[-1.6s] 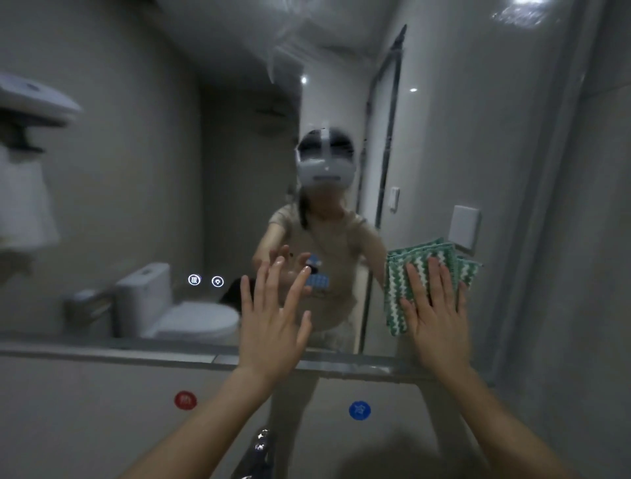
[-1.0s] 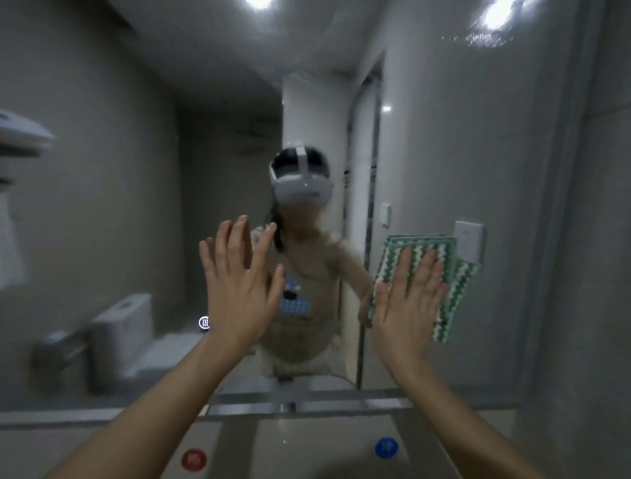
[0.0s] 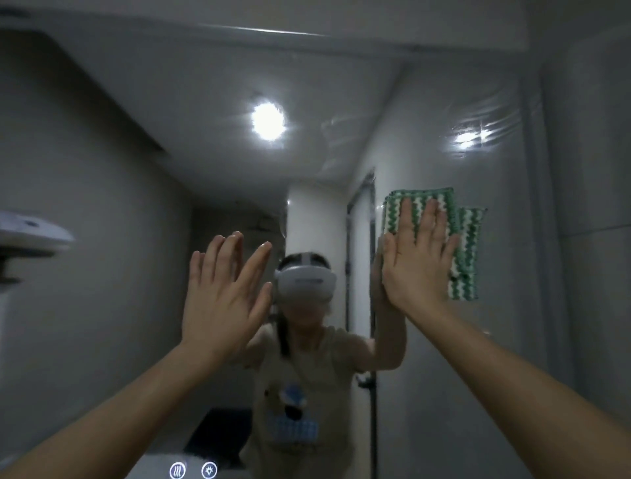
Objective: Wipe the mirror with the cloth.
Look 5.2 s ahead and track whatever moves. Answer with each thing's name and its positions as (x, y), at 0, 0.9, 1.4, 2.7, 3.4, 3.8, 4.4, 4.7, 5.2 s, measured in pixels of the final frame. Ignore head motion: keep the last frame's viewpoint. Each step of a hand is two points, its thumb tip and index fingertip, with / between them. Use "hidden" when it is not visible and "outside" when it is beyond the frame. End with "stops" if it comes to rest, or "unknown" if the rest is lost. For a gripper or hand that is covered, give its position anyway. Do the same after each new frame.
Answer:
green and white zigzag cloth: (432, 243) (391, 168) (365, 147) (286, 71) (452, 101) (519, 121) (453, 78) (514, 83) (465, 176)
left hand: (265, 282)/(260, 248) (275, 228)/(274, 199) (254, 202)/(252, 175) (284, 153)/(278, 139) (304, 157)/(288, 141) (393, 165)/(383, 127) (402, 161)/(377, 137) (402, 165)/(375, 142) (396, 175)/(372, 149)
right hand: (390, 233)/(409, 198) (357, 170)/(354, 135) (322, 144)/(329, 106) (243, 73)/(239, 44) (416, 89)/(428, 60) (488, 107)/(502, 79) (419, 70)/(425, 40) (478, 70)/(488, 43) (430, 175)/(437, 138)

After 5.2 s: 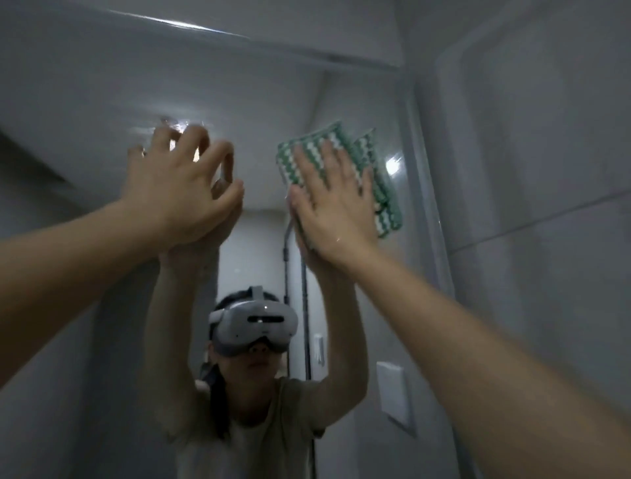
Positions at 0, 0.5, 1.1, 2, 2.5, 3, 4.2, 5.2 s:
green and white zigzag cloth: (338, 182) (372, 179) (408, 224) (299, 368) (441, 393) outside outside outside
left hand: (245, 178)/(224, 149) (201, 246)/(198, 207) (189, 258)/(193, 208) (135, 423)/(143, 352) (172, 462)/(182, 386) outside outside outside
right hand: (296, 180)/(302, 137) (332, 173)/(339, 136) (366, 214)/(381, 178) (259, 416)/(251, 360) (388, 394)/(403, 340) outside outside outside

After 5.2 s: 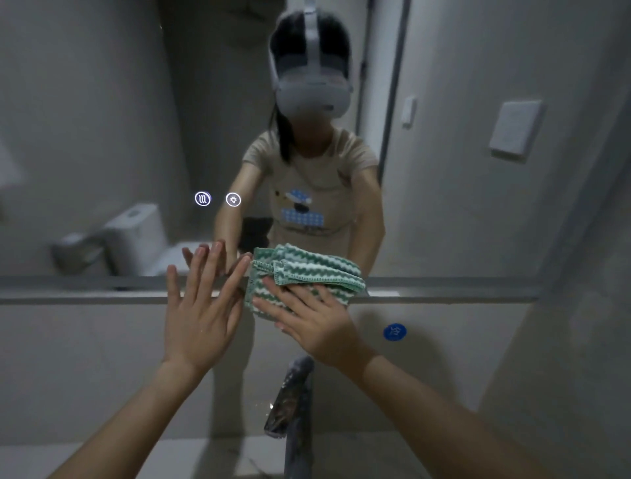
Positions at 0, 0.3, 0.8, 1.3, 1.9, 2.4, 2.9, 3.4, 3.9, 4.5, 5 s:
green and white zigzag cloth: (304, 281) (354, 272) (544, 265) (628, 117) outside outside outside outside outside outside outside
left hand: (239, 291)/(241, 251) (271, 291)/(274, 248) (420, 269)/(433, 226) (482, 146)/(506, 92) outside outside outside outside outside outside outside
right hand: (276, 314)/(259, 290) (326, 298)/(312, 275) (510, 277)/(524, 249) (583, 112)/(612, 68) outside outside outside outside outside outside outside

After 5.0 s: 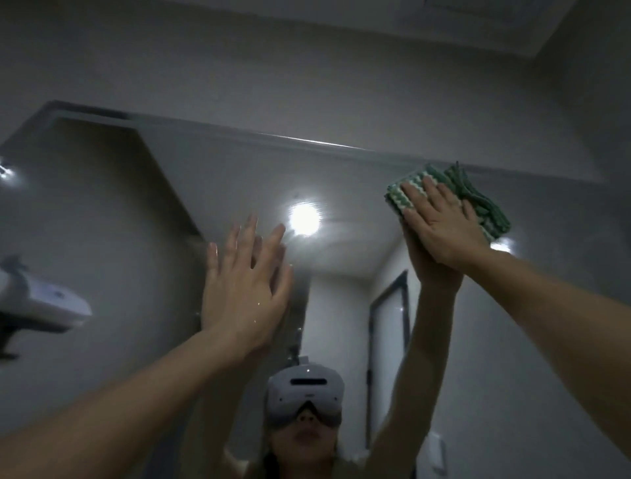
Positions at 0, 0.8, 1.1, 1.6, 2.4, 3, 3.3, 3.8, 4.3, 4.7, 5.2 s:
green and white zigzag cloth: (447, 204) (259, 394) outside outside outside (209, 365) outside outside (51, 284) (100, 152) (86, 115)
left hand: (288, 265)/(280, 220) (134, 384)/(133, 319) outside/(250, 412) outside outside (46, 473)/(69, 382) outside outside outside outside outside
right hand: (406, 207)/(403, 179) (215, 455)/(203, 405) outside outside outside (156, 416)/(152, 358) outside outside outside/(16, 263) (62, 162)/(73, 138) (45, 120)/(59, 101)

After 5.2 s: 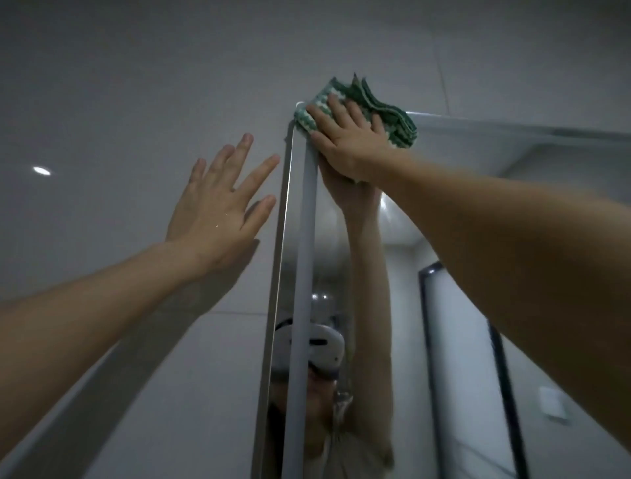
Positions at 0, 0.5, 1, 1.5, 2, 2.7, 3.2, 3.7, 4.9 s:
green and white zigzag cloth: (355, 119) (319, 253) outside outside outside outside outside outside outside
left hand: (272, 196)/(274, 151) (262, 371)/(255, 302) outside outside outside outside outside outside outside
right hand: (313, 129)/(310, 102) (274, 289)/(262, 248) outside outside outside outside outside outside outside

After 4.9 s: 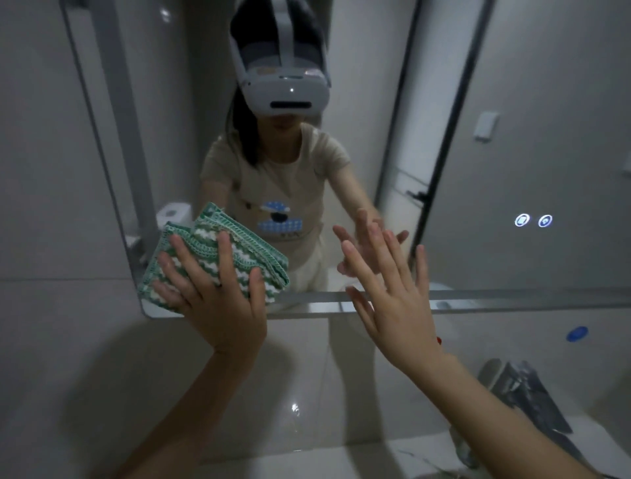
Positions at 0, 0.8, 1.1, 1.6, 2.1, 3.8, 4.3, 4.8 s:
green and white zigzag cloth: (214, 262) (492, 279) (518, 271) (598, 256) outside outside outside outside
left hand: (251, 257)/(216, 227) (520, 283)/(525, 253) (545, 280)/(548, 250) (628, 270)/outside outside outside outside outside
right hand: (353, 280)/(353, 237) (613, 312)/(625, 271) outside outside outside outside outside outside

